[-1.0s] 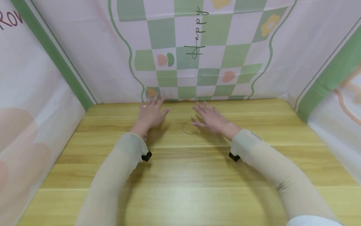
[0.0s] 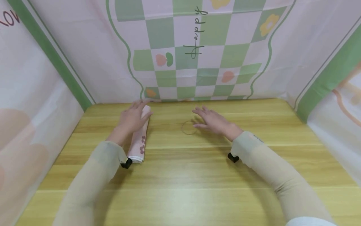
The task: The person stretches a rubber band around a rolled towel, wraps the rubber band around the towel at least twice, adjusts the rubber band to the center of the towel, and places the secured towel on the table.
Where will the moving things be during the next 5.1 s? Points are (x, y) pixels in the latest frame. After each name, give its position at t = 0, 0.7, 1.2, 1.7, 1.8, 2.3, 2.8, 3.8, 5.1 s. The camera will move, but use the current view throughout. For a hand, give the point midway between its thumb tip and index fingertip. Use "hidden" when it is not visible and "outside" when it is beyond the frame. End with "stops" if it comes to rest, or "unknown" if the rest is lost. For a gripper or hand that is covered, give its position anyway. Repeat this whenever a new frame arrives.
rolled pink floral towel: (140, 134) (140, 134) (140, 134) (140, 134) (140, 134) (140, 133) (140, 134) (141, 134) (146, 126)
thin tan rubber band: (189, 127) (189, 127) (189, 127) (189, 127) (189, 127) (189, 128) (189, 128) (189, 128) (187, 119)
left hand: (158, 106) (148, 111) (145, 115) (146, 121) (146, 122) (149, 128) (149, 129) (149, 129) (155, 121)

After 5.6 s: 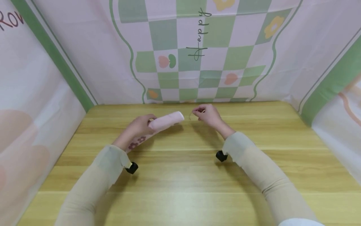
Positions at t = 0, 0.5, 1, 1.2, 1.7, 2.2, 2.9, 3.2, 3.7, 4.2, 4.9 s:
rolled pink floral towel: (153, 129) (158, 130) (161, 131) (161, 131) (160, 130) (161, 130) (162, 129) (163, 128) (161, 124) stops
thin tan rubber band: (192, 117) (197, 117) (192, 119) (191, 119) (189, 118) (186, 119) (180, 119) (179, 121) (179, 115) (179, 112) (177, 111)
left hand: (163, 125) (167, 127) (170, 129) (171, 129) (169, 127) (170, 127) (172, 126) (174, 125) (170, 122) (172, 120) (175, 118)
right hand: (201, 112) (198, 110) (194, 111) (194, 111) (193, 112) (192, 114) (185, 115) (185, 117) (190, 120) stops

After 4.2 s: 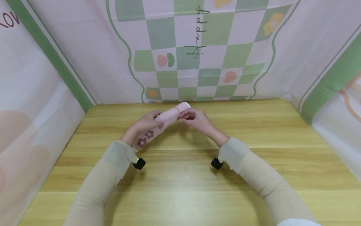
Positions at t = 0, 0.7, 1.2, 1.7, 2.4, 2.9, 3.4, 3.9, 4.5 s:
rolled pink floral towel: (160, 124) (159, 124) (158, 121) (157, 119) (154, 116) (151, 116) (151, 115) (158, 116) (162, 119)
left hand: (171, 119) (174, 117) (172, 112) (170, 108) (166, 104) (162, 101) (162, 100) (170, 102) (178, 105)
right hand: (188, 119) (189, 118) (193, 117) (196, 117) (202, 115) (204, 119) (206, 121) (199, 117) (192, 116)

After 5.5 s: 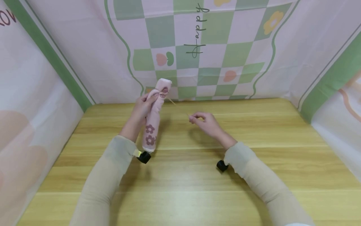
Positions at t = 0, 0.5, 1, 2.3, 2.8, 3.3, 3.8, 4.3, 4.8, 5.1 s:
rolled pink floral towel: (154, 114) (159, 115) (162, 114) (168, 118) (164, 118) (164, 120) (167, 119) (168, 120) (168, 116) (167, 116)
thin tan rubber band: (175, 105) (183, 103) (182, 102) (188, 101) (181, 106) (179, 112) (183, 119) (183, 119) (182, 114) (180, 113)
left hand: (166, 94) (169, 95) (170, 93) (183, 100) (181, 104) (183, 112) (188, 119) (188, 119) (187, 114) (184, 113)
right hand: (197, 118) (212, 109) (213, 97) (208, 90) (200, 101) (197, 107) (191, 113) (189, 114) (191, 108) (192, 107)

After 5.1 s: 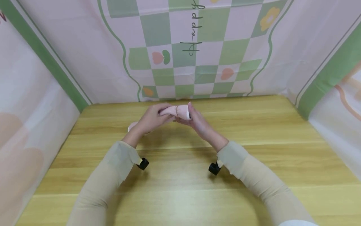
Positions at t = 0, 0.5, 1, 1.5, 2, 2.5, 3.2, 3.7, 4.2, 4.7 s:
rolled pink floral towel: (164, 116) (164, 119) (161, 119) (158, 118) (157, 119) (156, 119) (155, 117) (157, 117) (159, 117) (160, 117)
left hand: (182, 112) (180, 107) (176, 105) (174, 103) (174, 103) (173, 103) (171, 102) (173, 100) stops
right hand: (189, 105) (193, 106) (189, 117) (193, 119) (199, 122) (201, 123) (203, 125) (204, 122) (207, 122) (203, 122)

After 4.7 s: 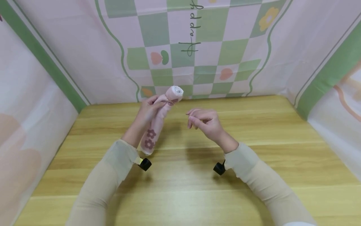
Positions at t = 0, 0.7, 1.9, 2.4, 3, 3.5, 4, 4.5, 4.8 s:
rolled pink floral towel: (159, 118) (159, 119) (163, 117) (165, 120) (167, 119) stops
thin tan rubber band: (177, 107) (172, 108) (181, 101) (183, 100) (186, 97) (186, 98) (184, 102) (182, 103) (181, 105)
left hand: (174, 99) (174, 99) (175, 97) (176, 99) (178, 98) (180, 98) (181, 99) (185, 100) (186, 104)
right hand: (201, 123) (187, 128) (191, 109) (197, 106) (212, 85) (205, 86) (199, 94) (199, 94) (196, 96)

